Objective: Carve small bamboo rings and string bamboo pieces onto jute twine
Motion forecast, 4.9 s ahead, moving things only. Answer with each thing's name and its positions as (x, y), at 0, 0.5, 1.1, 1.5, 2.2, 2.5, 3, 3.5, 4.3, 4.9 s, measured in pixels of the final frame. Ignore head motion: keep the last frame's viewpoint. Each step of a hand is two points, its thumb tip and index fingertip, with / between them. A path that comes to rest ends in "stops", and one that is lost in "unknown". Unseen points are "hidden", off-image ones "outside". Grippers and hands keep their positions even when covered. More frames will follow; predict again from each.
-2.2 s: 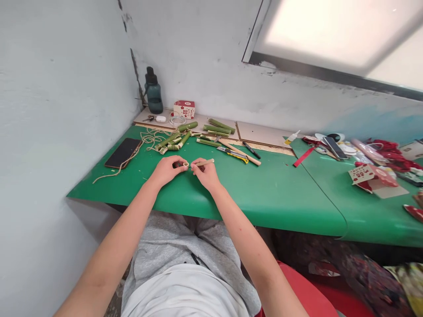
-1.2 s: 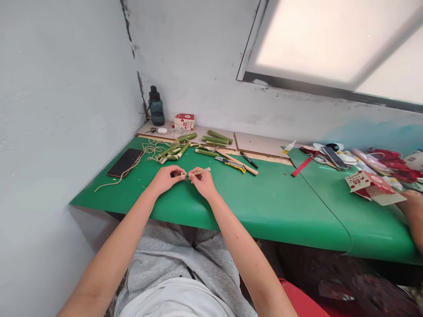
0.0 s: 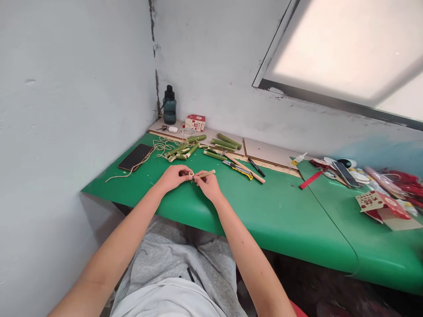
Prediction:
wooden-handled carving knife: (204, 174) (207, 174) (203, 175) (206, 174) (207, 175) (206, 176) (209, 175) (208, 175) (210, 176) (214, 177)
left hand: (193, 177)/(192, 174) (192, 177)/(192, 174) (192, 177)/(192, 175) (193, 177)/(193, 175) (193, 178)/(192, 176) (192, 179)/(192, 176) (185, 178)/(191, 172) (187, 179)/(190, 177) (188, 185)/(191, 183) (190, 176)/(189, 176)
right hand: (194, 176)/(195, 178) (194, 174)/(195, 177) (193, 175)/(194, 181) (194, 175)/(195, 180) (196, 170)/(196, 178) (198, 170)/(196, 177) (199, 169)/(197, 178) (198, 171)/(198, 179) (203, 169)/(200, 177) (207, 169)/(203, 176)

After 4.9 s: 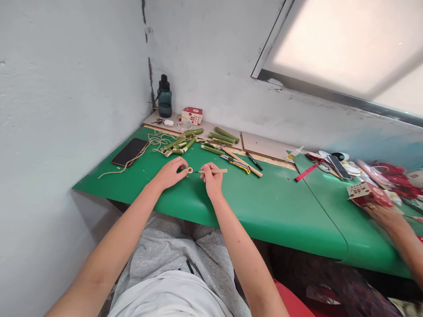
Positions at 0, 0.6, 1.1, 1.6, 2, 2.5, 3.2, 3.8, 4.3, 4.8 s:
short green bamboo ring: (190, 171) (191, 169) (193, 169) (193, 170) (192, 166) (192, 167) (193, 169) (193, 165) (199, 164) (199, 165)
wooden-handled carving knife: (213, 172) (207, 172) (206, 171) (203, 169) (203, 167) (202, 167) (200, 169) (198, 165) stops
left hand: (188, 170)/(187, 171) (189, 169)/(186, 170) (190, 172)/(188, 169) (187, 171)/(187, 171) (186, 168)/(186, 167) (187, 167)/(187, 168) (189, 168)/(187, 171) (187, 166)/(186, 167) (185, 165)/(185, 165) (182, 164)/(185, 162)
right hand: (205, 163)/(201, 171) (196, 166)/(196, 172) (198, 163)/(199, 169) (204, 160)/(203, 166) (200, 164)/(200, 165) (199, 164)/(202, 166) (199, 165)/(198, 165) (204, 165)/(205, 163) (210, 163)/(211, 162) (210, 163)/(212, 162)

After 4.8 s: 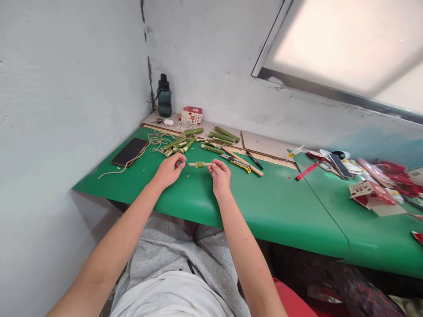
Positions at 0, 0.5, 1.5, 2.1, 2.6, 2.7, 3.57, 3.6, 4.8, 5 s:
wooden-handled carving knife: (202, 165) (203, 166) (209, 167) (212, 167) stops
left hand: (183, 164)/(185, 162) (183, 165)/(186, 160) (187, 174)/(189, 167) (189, 175)/(189, 177) (130, 209)/(129, 213) (111, 213)/(111, 213) (189, 146)/(176, 150) (188, 147)/(175, 151) (197, 166)/(188, 166) (190, 157)/(180, 159)

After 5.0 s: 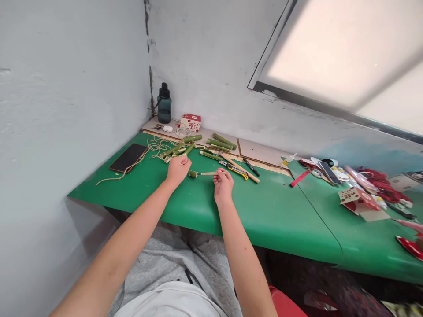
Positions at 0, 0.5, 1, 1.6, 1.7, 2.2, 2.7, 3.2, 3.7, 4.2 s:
wooden-handled carving knife: (211, 173) (211, 175) (211, 175) (210, 175) (210, 174) (210, 174) (213, 174) (216, 173) (220, 173) (224, 175)
left hand: (189, 164)/(180, 166) (190, 168)/(182, 167) (189, 168)/(183, 169) (187, 166)/(180, 168) (188, 167)/(181, 168) (189, 166)/(181, 168) (191, 170)/(194, 168) (193, 174)/(198, 171) (194, 177)/(200, 172) (195, 172)/(197, 171)
right hand: (217, 169)/(219, 170) (217, 170)/(219, 170) (215, 169)/(216, 170) (215, 169)/(215, 170) (215, 169)/(215, 169) (216, 168)/(217, 170) (221, 169)/(221, 171) (227, 168)/(224, 171) (227, 168)/(227, 171) (233, 170)/(227, 171)

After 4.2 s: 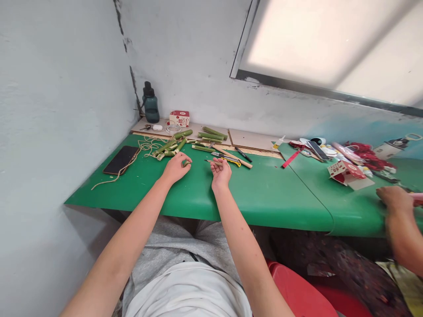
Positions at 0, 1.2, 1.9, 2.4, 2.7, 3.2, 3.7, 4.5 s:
short green bamboo ring: (186, 163) (191, 165) (192, 166) stops
wooden-handled carving knife: (217, 164) (214, 163) (209, 163) (207, 164) (205, 164) (204, 164) (201, 164) (199, 164)
right hand: (224, 158)/(219, 160) (206, 158)/(208, 160) (203, 161)/(204, 162) (201, 163)/(201, 164) (198, 164)/(199, 166) (198, 164)/(198, 167) stops

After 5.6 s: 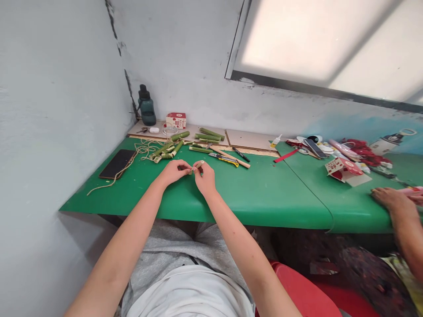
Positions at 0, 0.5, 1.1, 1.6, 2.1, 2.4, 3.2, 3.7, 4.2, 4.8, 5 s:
right hand: (195, 167)/(195, 170) (197, 165)/(197, 167) (200, 163)/(201, 163) (199, 164)/(199, 164) (199, 164)/(200, 164) (197, 166)/(197, 166) (196, 167)/(195, 167) (196, 168)/(195, 168) (197, 167)/(195, 167) (197, 166)/(197, 167) (200, 163)/(199, 164)

